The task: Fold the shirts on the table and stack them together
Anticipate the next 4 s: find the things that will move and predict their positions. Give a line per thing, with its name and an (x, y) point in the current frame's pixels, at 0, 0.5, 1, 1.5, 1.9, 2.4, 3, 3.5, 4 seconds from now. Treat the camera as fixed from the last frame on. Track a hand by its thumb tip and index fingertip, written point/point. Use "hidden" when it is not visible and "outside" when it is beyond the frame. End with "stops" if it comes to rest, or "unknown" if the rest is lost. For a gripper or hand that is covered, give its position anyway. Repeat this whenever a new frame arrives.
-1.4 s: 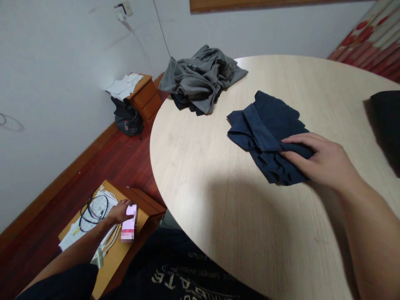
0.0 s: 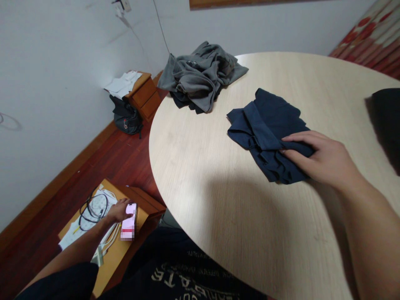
navy blue polo shirt: (271, 135) (271, 134) (267, 134) (269, 135) (268, 135) (310, 134) (293, 145) (275, 149) (263, 165)
right hand: (284, 149)/(282, 143) (284, 148)/(282, 142) (284, 148)/(280, 140) (282, 146)/(279, 141) (294, 152)/(281, 142) outside (383, 122)/outside (297, 146)/(316, 113) (273, 159)/(265, 131)

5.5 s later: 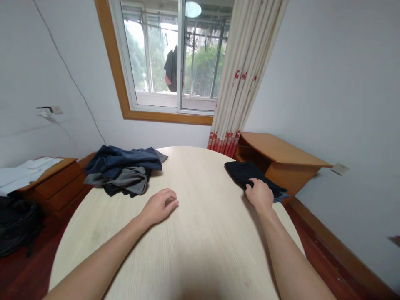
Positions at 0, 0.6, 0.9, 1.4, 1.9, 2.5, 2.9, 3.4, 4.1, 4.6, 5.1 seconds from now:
black polo shirt with grey stripes: (249, 175) (195, 223) (185, 202) (188, 205) (184, 209) (186, 209) (180, 209) (181, 224) (190, 205) (189, 213) (187, 204)
left hand: (177, 203)/(176, 203) (183, 210)/(185, 199) (164, 186)/(166, 185) (170, 192)/(167, 183) (167, 192)/(168, 185) (185, 219)/(187, 217) (149, 192)/(155, 194) (181, 218)/(182, 197) (165, 190)/(164, 185) (186, 232)/(183, 194) (178, 199)/(179, 197)
right hand: (247, 185)/(248, 181) (217, 183)/(216, 183) (211, 191)/(210, 190) (209, 197)/(206, 196) (220, 187)/(222, 181) (205, 205)/(198, 207) (216, 192)/(212, 189) (214, 196)/(213, 186) (238, 186)/(237, 179) (209, 202)/(208, 197) (200, 204)/(199, 202)

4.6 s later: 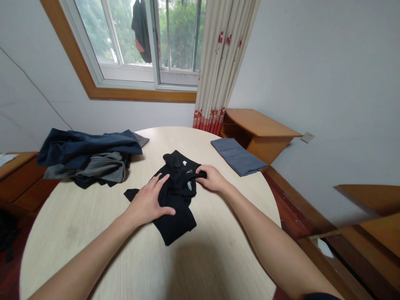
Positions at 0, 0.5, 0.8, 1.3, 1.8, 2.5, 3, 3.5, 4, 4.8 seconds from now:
black polo shirt with grey stripes: (175, 193) (171, 185) (114, 110) (106, 140) (72, 144) stops
slate grey-blue shirt with white trim: (238, 157) (238, 157) (238, 157) (239, 154) (224, 162) (183, 185) (185, 184) (183, 188) (177, 195) (183, 184)
left hand: (174, 211)/(168, 175) (162, 182)/(162, 179) (110, 95)/(105, 95) (109, 134)/(101, 134) (165, 179)/(166, 178) (181, 217)/(178, 181) (168, 191)/(173, 193) (153, 174)/(157, 176) (168, 186)/(173, 179) (135, 163)/(137, 163)
right hand: (195, 180)/(194, 176) (185, 183)/(184, 181) (206, 166)/(204, 163) (229, 166)/(232, 159) (211, 172)/(207, 171) (185, 186)/(178, 172) (208, 181)/(194, 173) (193, 167)/(195, 174) (170, 197)/(166, 185) (234, 147)/(221, 160)

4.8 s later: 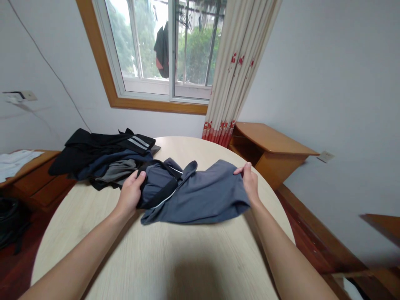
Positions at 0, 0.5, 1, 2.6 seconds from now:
slate grey-blue shirt with white trim: (193, 195) (193, 192) (193, 193) (192, 183)
left hand: (150, 171)/(150, 170) (175, 202)/(174, 185) (167, 190)/(170, 190) (133, 168)/(133, 168)
right hand: (246, 162)/(232, 174) (198, 211)/(195, 188) (214, 176)/(214, 180) unknown

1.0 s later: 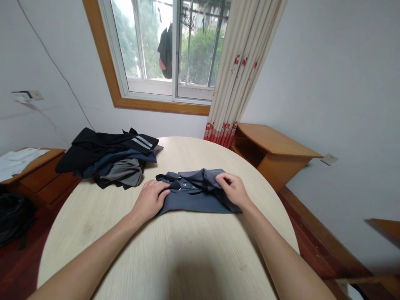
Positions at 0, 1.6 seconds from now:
slate grey-blue shirt with white trim: (196, 193) (196, 183)
left hand: (170, 189)/(172, 190) (138, 167)/(138, 167)

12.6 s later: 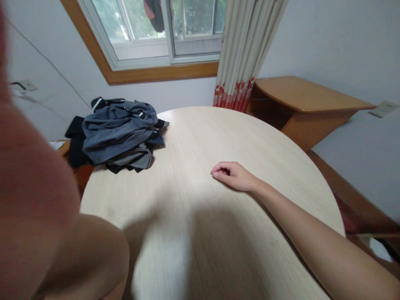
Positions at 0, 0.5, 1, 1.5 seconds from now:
right hand: (214, 177)/(214, 177) (214, 174)/(214, 176) (210, 167)/(212, 172) (212, 166)/(216, 170)

